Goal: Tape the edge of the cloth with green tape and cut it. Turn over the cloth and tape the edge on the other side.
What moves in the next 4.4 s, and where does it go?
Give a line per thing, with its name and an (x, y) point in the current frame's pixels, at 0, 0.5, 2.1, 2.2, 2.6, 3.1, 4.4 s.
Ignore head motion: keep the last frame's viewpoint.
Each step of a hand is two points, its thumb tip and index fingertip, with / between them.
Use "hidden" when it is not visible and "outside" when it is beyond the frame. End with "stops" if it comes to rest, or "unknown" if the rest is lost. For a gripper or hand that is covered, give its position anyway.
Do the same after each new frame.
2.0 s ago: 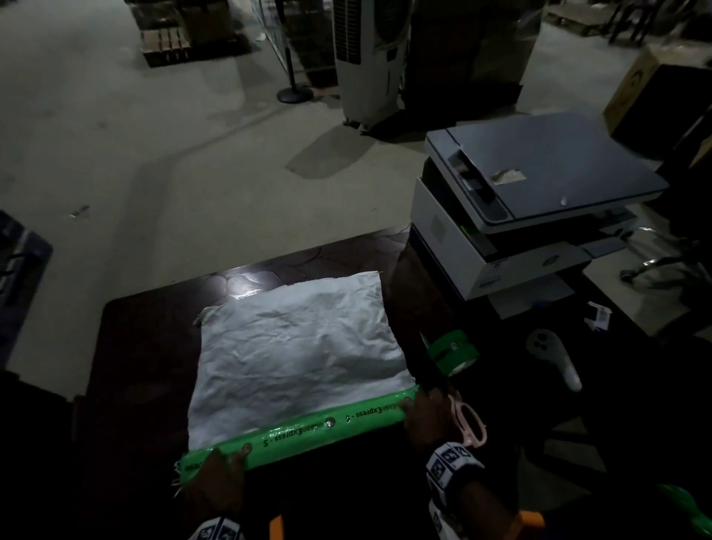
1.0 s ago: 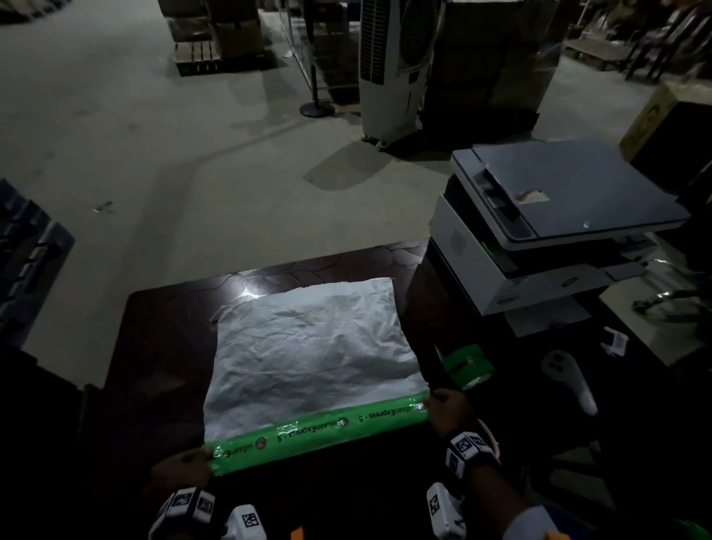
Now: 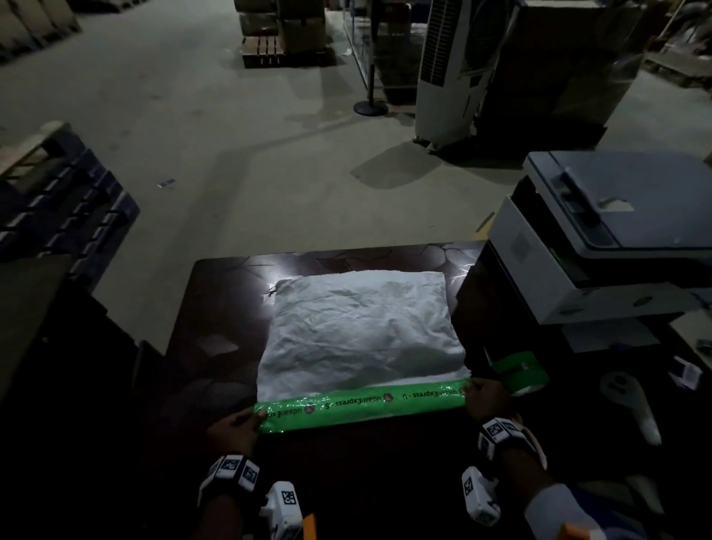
white cloth bag: (362, 343) (356, 349) hidden (334, 300) (352, 336) (352, 361) (350, 356)
green tape roll: (521, 373) (521, 373) (521, 373) (521, 373) (521, 373) (521, 373) (393, 364)
left hand: (266, 414)/(259, 412) (254, 425)/(250, 423) unknown
right hand: (469, 389)/(467, 393) (458, 415)/(461, 414) unknown

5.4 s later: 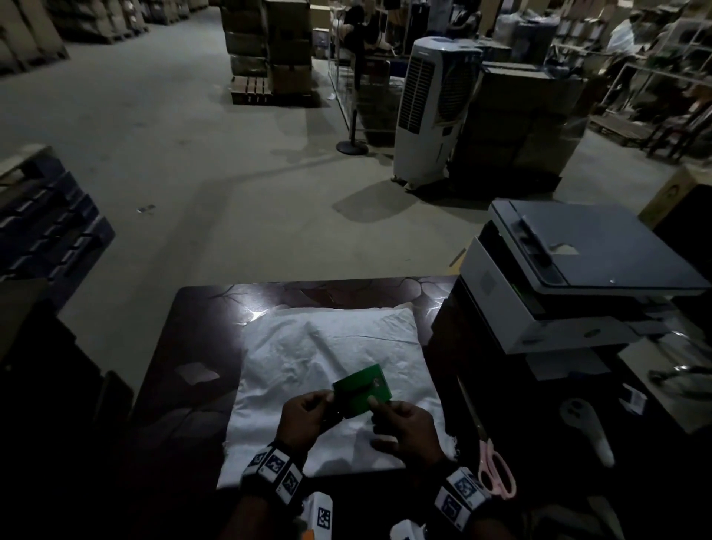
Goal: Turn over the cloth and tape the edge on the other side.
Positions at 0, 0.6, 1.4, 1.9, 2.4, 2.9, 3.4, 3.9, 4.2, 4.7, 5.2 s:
green tape roll: (362, 391) (316, 438) (253, 452) (254, 453) (255, 450) (253, 449) (256, 449) (293, 441) (288, 445) (333, 434) (362, 440)
left hand: (334, 398)/(338, 400) (284, 441)/(291, 445) (224, 463)/(222, 466) (221, 465)/(220, 468) (223, 465)/(224, 465) (218, 465)/(215, 468) (244, 482)/(231, 464) (255, 508)/(236, 461) (277, 503)/(262, 451) (278, 513)/(263, 450) (304, 519)/(292, 460)
right hand: (374, 405)/(379, 387) (319, 473)/(328, 415) (259, 474)/(275, 433) (252, 469)/(276, 434) (262, 445)/(275, 426) (260, 442)/(272, 425) (272, 451)/(259, 412) (296, 446)/(299, 405) (300, 448)/(288, 408) (323, 446)/(331, 408) (348, 453)/(344, 409)

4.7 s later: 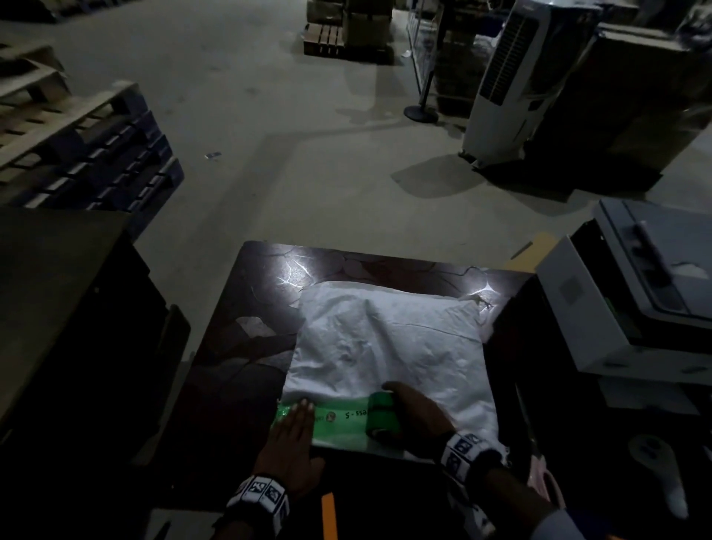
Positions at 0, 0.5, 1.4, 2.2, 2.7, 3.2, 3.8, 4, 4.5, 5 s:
green tape roll: (385, 418) (412, 429) (434, 432) (459, 433) (483, 434) (487, 437) (511, 444) (523, 444) (521, 447) (551, 438)
left hand: (321, 476)/(310, 413) (344, 488)/(336, 428) (377, 501)/(379, 430) (424, 494)/(416, 428) (415, 498)/(408, 443) (449, 508)/(440, 444) (457, 510)/(441, 451) (485, 507)/(472, 441) (489, 505)/(474, 452) (489, 508)/(473, 456)
right hand: (373, 426)/(384, 390) (397, 438)/(396, 393) (439, 443)/(432, 402) (470, 453)/(465, 404) (495, 441)/(476, 401) (488, 451)/(473, 406) (506, 432)/(502, 423) (522, 437)/(509, 413) (513, 428)/(513, 426) (527, 439)/(543, 453)

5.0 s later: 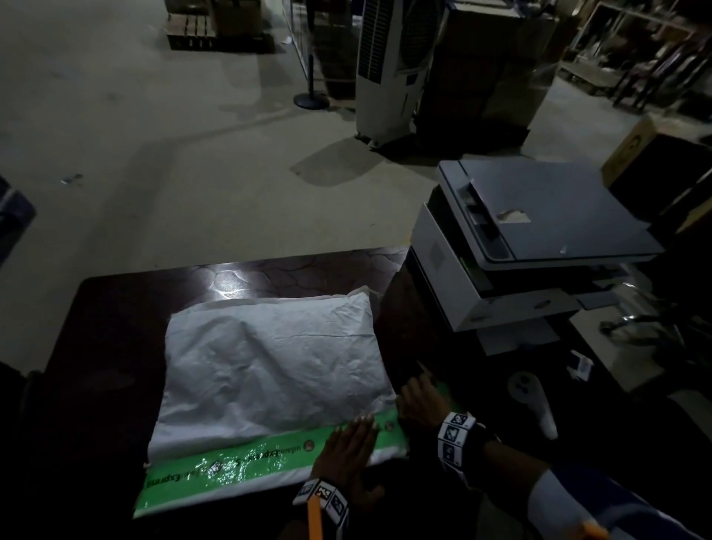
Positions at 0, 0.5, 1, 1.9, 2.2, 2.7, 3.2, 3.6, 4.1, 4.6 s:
green tape roll: (434, 405) (425, 411) (425, 411) (425, 411) (425, 411) (425, 411) (417, 421) (412, 422) (428, 425) (446, 442)
pink-handled scissors: (426, 372) (426, 372) (426, 372) (426, 372) (426, 372) (426, 372) (426, 372) (426, 372) (426, 372) (471, 424)
left hand: (385, 497)/(372, 446) (374, 483)/(372, 435) (352, 496)/(336, 449) (238, 516)/(207, 462) (228, 482)/(210, 427) (235, 492)/(210, 432) (366, 461)/(372, 434) (386, 470)/(384, 425) (388, 472)/(386, 423) (395, 474)/(389, 420)
right hand: (412, 414)/(429, 423) (380, 444)/(382, 410) (377, 465)/(380, 436) (339, 499)/(348, 441) (347, 462)/(365, 421) (348, 474)/(365, 451) (425, 457)/(441, 413) (420, 417)/(402, 383) (432, 429)/(425, 386) (464, 456)/(478, 423)

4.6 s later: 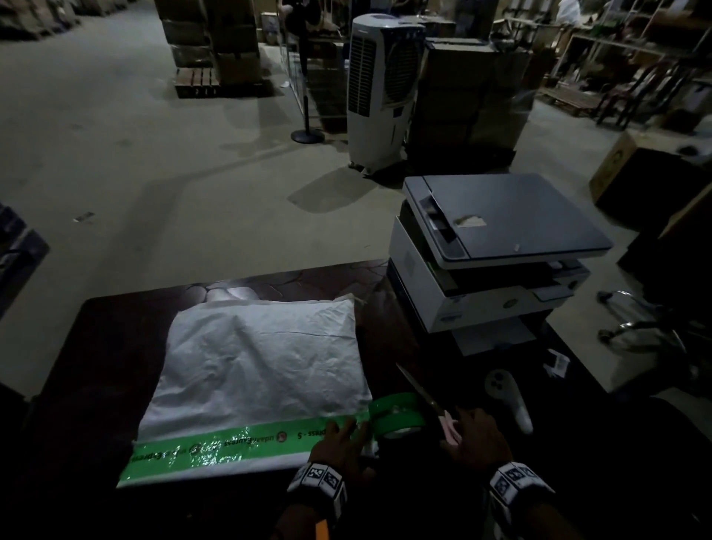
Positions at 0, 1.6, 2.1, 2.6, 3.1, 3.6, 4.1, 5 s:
pink-handled scissors: (445, 419) (426, 477) (433, 509) (417, 508) (401, 507) (396, 490) (393, 483) (403, 451)
left hand: (371, 469)/(367, 418) (385, 454)/(382, 401) (389, 455)/(386, 398) (388, 455)/(396, 403) (388, 462)/(385, 401) (385, 455)/(383, 403) (389, 457)/(390, 409) (387, 456)/(389, 407)
right hand: (439, 451)/(454, 419) (425, 515)/(431, 500) outside unknown

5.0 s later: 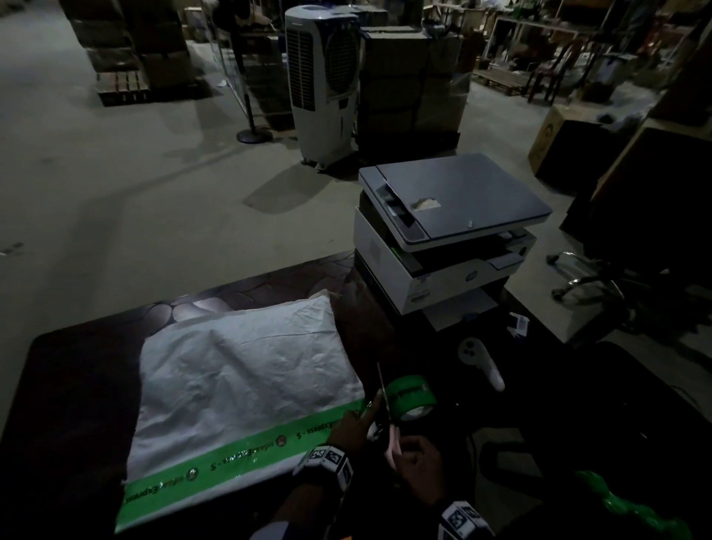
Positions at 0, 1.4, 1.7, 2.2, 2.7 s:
white cloth bag: (245, 399) (246, 394) (247, 386) (252, 372) (254, 372)
pink-handled scissors: (393, 429) (410, 408) stops
left hand: (378, 436)/(374, 390) (153, 512)/(130, 516) (151, 488)/(139, 496) (181, 489)/(152, 502) (200, 476)/(202, 446)
right hand: (390, 452)/(396, 452) (360, 425)/(357, 426) (359, 406)/(359, 409) (353, 382)/(356, 384) (250, 472)/(268, 443)

